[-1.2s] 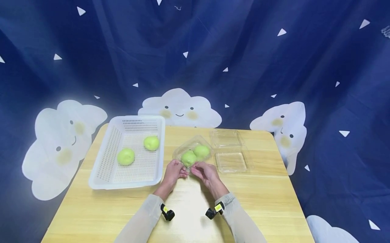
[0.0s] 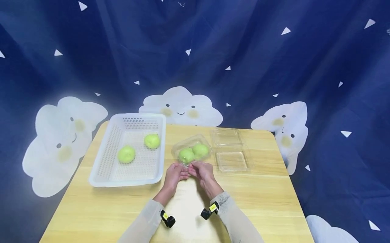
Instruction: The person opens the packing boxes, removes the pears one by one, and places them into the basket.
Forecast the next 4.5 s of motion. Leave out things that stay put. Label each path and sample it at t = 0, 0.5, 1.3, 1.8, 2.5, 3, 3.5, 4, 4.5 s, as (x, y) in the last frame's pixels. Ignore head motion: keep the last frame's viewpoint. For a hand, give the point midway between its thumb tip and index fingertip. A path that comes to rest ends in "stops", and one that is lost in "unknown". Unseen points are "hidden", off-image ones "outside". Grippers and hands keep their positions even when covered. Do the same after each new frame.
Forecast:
left hand: (182, 166) (180, 164) (178, 164) (187, 166) (187, 165) (191, 166) (190, 165) stops
right hand: (190, 164) (196, 165) (201, 163) (197, 165) (199, 167) (195, 169) (193, 170) (202, 166) (205, 162)

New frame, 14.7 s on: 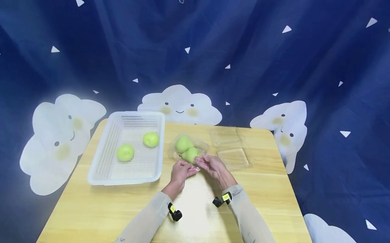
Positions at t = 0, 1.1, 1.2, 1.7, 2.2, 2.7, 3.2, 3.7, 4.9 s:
right hand: (200, 157) (202, 156) (203, 156) (206, 153) (207, 145) (208, 138) (207, 135) (207, 133) (205, 138)

